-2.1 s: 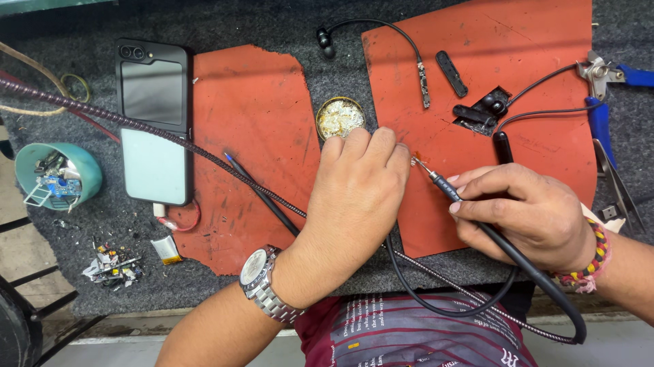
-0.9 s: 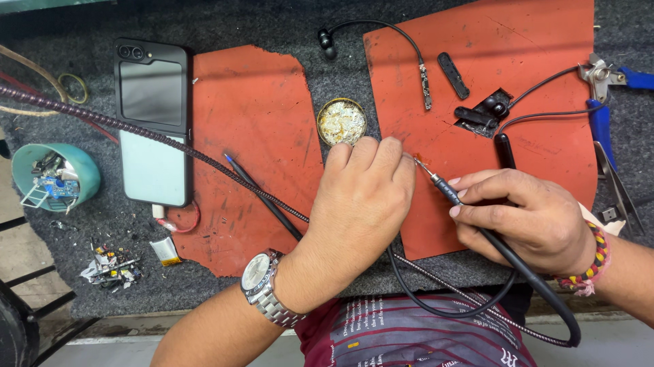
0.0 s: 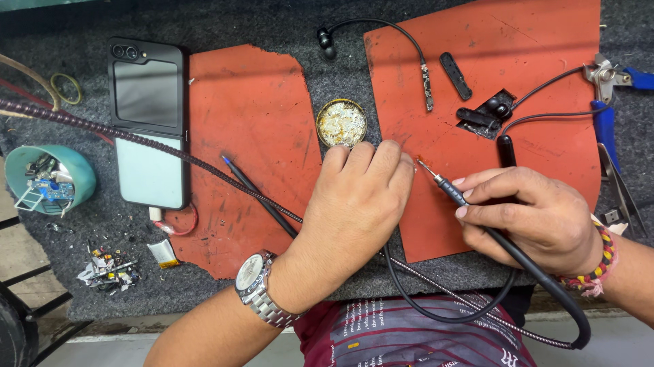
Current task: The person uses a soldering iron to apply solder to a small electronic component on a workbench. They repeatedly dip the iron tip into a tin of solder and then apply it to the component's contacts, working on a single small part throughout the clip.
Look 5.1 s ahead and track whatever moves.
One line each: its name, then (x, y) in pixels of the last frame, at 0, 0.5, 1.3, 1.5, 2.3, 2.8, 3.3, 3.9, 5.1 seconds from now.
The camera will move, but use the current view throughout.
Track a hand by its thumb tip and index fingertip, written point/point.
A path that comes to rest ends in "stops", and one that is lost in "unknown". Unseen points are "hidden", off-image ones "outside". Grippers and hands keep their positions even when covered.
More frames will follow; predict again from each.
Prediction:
black soldering iron: (486, 226) (477, 218) (476, 217) (479, 214) (480, 215) (465, 224) (460, 227) (468, 224) (467, 226)
black neckband earphones: (387, 257) (385, 247) (388, 244) (393, 246) (392, 242) stops
left hand: (394, 184)/(397, 158) (382, 175)/(382, 155) (380, 176)/(382, 156) (381, 176)/(382, 159) (381, 177)/(381, 159) (381, 178)/(383, 158) (384, 181)/(385, 166) stops
right hand: (463, 220)/(466, 210) (455, 214)/(453, 203) (451, 213)/(449, 201) (455, 208)/(453, 198) (454, 212)/(451, 200) (451, 221)/(446, 210) (451, 226)/(441, 212) (456, 223)/(448, 212) (456, 225)/(449, 211)

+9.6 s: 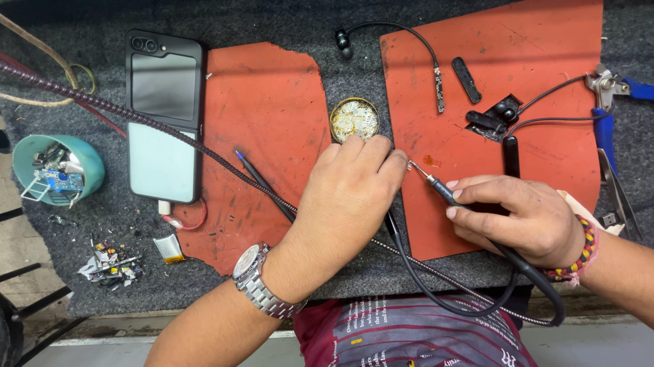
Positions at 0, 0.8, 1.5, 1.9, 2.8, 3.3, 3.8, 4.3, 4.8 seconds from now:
black soldering iron: (478, 225) (498, 208) (510, 192) (496, 204) (484, 201) (489, 189) (500, 175) stops
round tin of solder: (355, 121) (356, 121) (414, 144) (415, 153) stops
black neckband earphones: (398, 240) (417, 229) stops
left hand: (390, 179)/(395, 163) (366, 148)/(355, 116) (436, 179)/(386, 124) (423, 188)/(402, 129) (426, 190)/(406, 134) stops
right hand: (457, 225)/(456, 214) (473, 201)/(479, 189) (485, 185)/(504, 178) (470, 197)/(481, 186) (458, 194)/(459, 184) (462, 189)/(468, 174) (478, 172)/(486, 162) (476, 174)/(483, 162) (473, 174)/(479, 161)

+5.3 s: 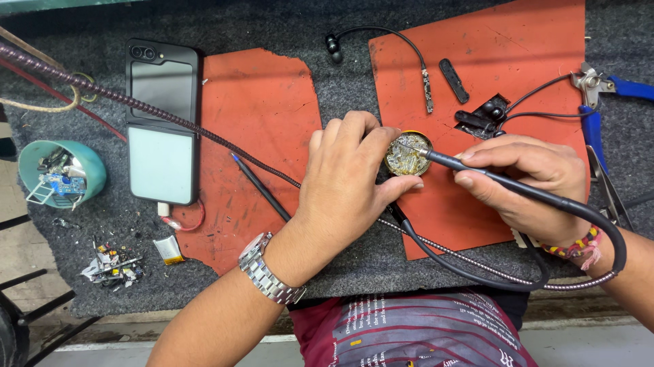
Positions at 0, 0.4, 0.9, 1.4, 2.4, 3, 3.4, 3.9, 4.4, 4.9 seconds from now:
black soldering iron: (480, 172) (482, 174) (483, 175) (480, 178) (482, 177) (479, 181) (500, 171) (478, 195) (491, 188) (513, 173)
left hand: (416, 188)/(395, 133) (415, 188)/(394, 133) (414, 187)/(395, 133) (416, 187)/(395, 133) (416, 187)/(395, 133) (416, 187)/(396, 133) (415, 190)/(397, 131) (415, 189)/(398, 132) (413, 188)/(397, 133) (410, 180)/(393, 119)
right hand: (463, 175)/(469, 163) (461, 177)/(467, 163) (464, 177)/(469, 164) (460, 180)/(466, 165) (461, 181)/(468, 165) (463, 188)/(465, 171) (483, 172)/(480, 162) (458, 195)/(456, 180) (470, 193)/(468, 179) (497, 177)/(501, 166)

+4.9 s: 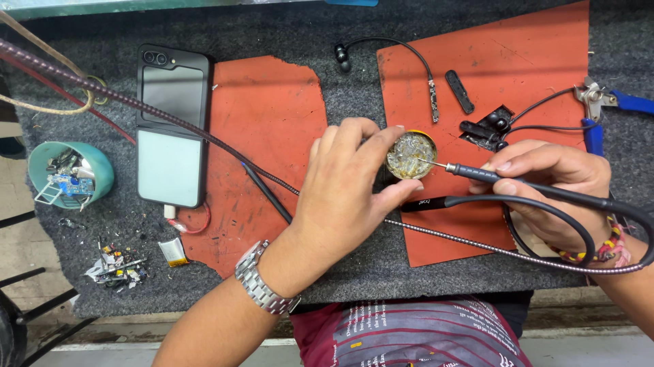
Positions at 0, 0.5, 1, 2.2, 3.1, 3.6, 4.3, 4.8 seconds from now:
black soldering iron: (515, 183) (502, 208) (499, 205) (492, 216) (510, 210) (503, 211) stops
round tin of solder: (411, 155) (332, 112) stops
black neckband earphones: (452, 201) (452, 201) (452, 201) (406, 246) (422, 238) stops
left hand: (414, 188)/(398, 128) (353, 139)/(317, 87) (395, 186)/(375, 182) (393, 187)/(386, 182) (397, 185)/(396, 182) (401, 180)/(399, 174) stops
right hand: (499, 187)/(503, 176) (482, 208)/(502, 199) (479, 208)/(498, 196) (478, 221)/(476, 209) (495, 211)/(502, 200) (491, 218)/(494, 207) stops

